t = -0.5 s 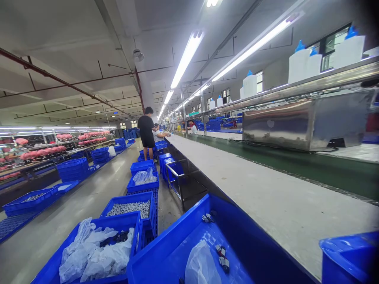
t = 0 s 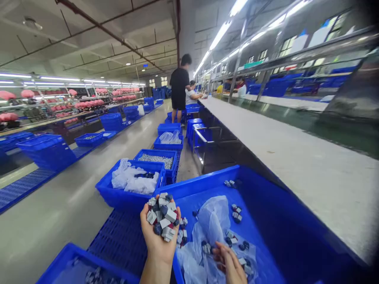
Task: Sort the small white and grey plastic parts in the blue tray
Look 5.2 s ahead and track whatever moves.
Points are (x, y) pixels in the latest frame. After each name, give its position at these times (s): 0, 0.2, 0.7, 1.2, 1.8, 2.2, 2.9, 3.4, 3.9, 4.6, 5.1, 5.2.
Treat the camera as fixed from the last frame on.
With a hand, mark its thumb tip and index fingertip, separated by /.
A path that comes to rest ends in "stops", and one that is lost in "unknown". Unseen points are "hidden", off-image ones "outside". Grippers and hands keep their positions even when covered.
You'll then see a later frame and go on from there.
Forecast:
handful of white and grey plastic parts: (163, 216) (168, 243) (177, 277) (190, 277) outside outside outside outside outside outside outside outside
left hand: (150, 205)/(157, 199) (153, 226)/(162, 219) (155, 252)/(169, 241) (172, 254)/(182, 246) (173, 258)/(183, 238) (178, 258)/(190, 242) (185, 260)/(200, 249) (188, 262)/(202, 254) (182, 265)/(197, 256) (183, 263)/(193, 249) (184, 265)/(196, 259) (184, 260)/(194, 255)
right hand: (219, 244)/(213, 243) (192, 264)/(190, 243) outside/(195, 273) outside/(203, 259) (242, 274)/(226, 252) outside/(234, 257) outside/(245, 276) outside/(243, 276) outside outside/(237, 270) outside outside

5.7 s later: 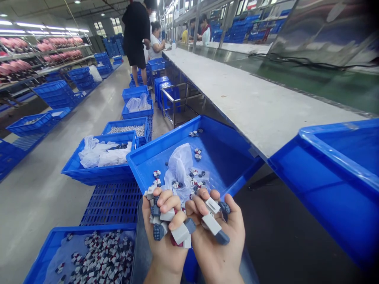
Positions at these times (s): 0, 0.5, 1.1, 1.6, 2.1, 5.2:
handful of white and grey plastic parts: (187, 219) (179, 233) (178, 226) (152, 220) outside hidden
left hand: (149, 197)/(153, 197) (143, 199)/(146, 206) (144, 204)/(166, 204) (135, 204)/(143, 199) outside (149, 191)/(154, 190)
right hand: (224, 194)/(217, 198) (230, 217)/(212, 217) (217, 214)/(212, 192) (179, 202)/(174, 196) (68, 279)/(69, 272) (170, 215)/(154, 203)

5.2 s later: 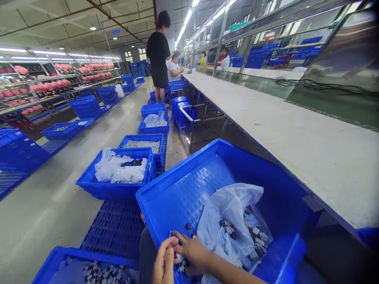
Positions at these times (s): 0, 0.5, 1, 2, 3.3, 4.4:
small handful of white and grey plastic parts: (179, 259) (185, 252) (193, 243) (207, 275) outside outside
left hand: (170, 241)/(173, 237) (170, 256)/(175, 247) (180, 227)/(187, 216) (183, 248)/(192, 228) (197, 258)/(204, 250) (191, 250)/(203, 241)
right hand: (189, 273)/(168, 248) (179, 261)/(168, 243) (193, 263)/(185, 237) outside (238, 271)/(228, 265) (228, 246)/(214, 238)

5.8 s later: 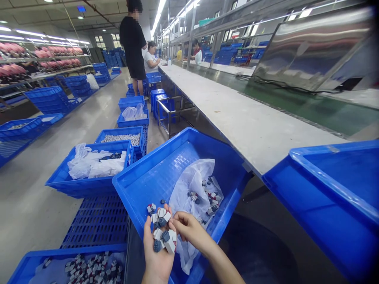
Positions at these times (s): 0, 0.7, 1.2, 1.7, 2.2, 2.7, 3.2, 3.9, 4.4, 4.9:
small handful of white and grey plastic parts: (162, 230) (84, 251) hidden hidden hidden hidden hidden hidden hidden hidden
bunch of dark grey plastic parts: hidden hidden hidden hidden (141, 229) (125, 239) (135, 231) (157, 223) (170, 224) (169, 222)
left hand: (155, 217)/(162, 207) (79, 245)/(87, 228) unknown
right hand: (170, 219)/(175, 227) (196, 200)/(190, 200) (162, 197)/(163, 195) (158, 199)/(159, 200) (141, 225)/(137, 215) (157, 224)/(155, 222) (153, 221)/(151, 215) (189, 198)/(191, 197) (180, 215)/(179, 210) (207, 182)/(209, 180)

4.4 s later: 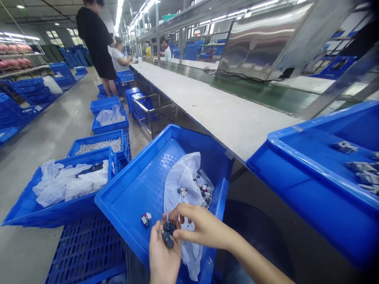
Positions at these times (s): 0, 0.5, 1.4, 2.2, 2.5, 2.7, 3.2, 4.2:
bunch of dark grey plastic parts: (168, 234) (167, 229) (183, 214) (163, 238) (163, 244) (163, 242) (163, 239) (166, 238)
left hand: (160, 223)/(163, 215) (163, 215)/(166, 217) (175, 206)/(180, 201) (159, 224)/(162, 226) (160, 228)/(161, 230) (160, 229)/(162, 228) (161, 227)/(162, 228) (161, 228)/(163, 225)
right hand: (178, 222)/(176, 216) (196, 176)/(198, 173) (188, 214)/(183, 206) (194, 191)/(198, 190) (194, 197)/(196, 195) (192, 194)/(193, 195) (189, 193)/(187, 190) (181, 207)/(187, 207)

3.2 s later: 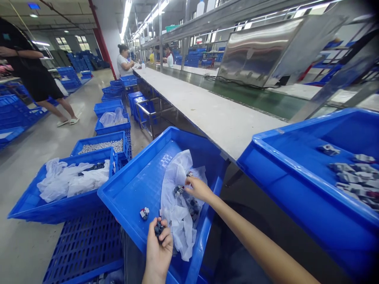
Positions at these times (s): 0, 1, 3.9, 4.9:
white mesh bag: (179, 202) (179, 202) (183, 199) (168, 186)
left hand: (158, 219)/(159, 219) (159, 220)/(160, 217) (172, 200)/(171, 202) unknown
right hand: (186, 190)/(184, 188) (177, 202)/(183, 203) (236, 255)/(223, 236) (184, 186)/(184, 173)

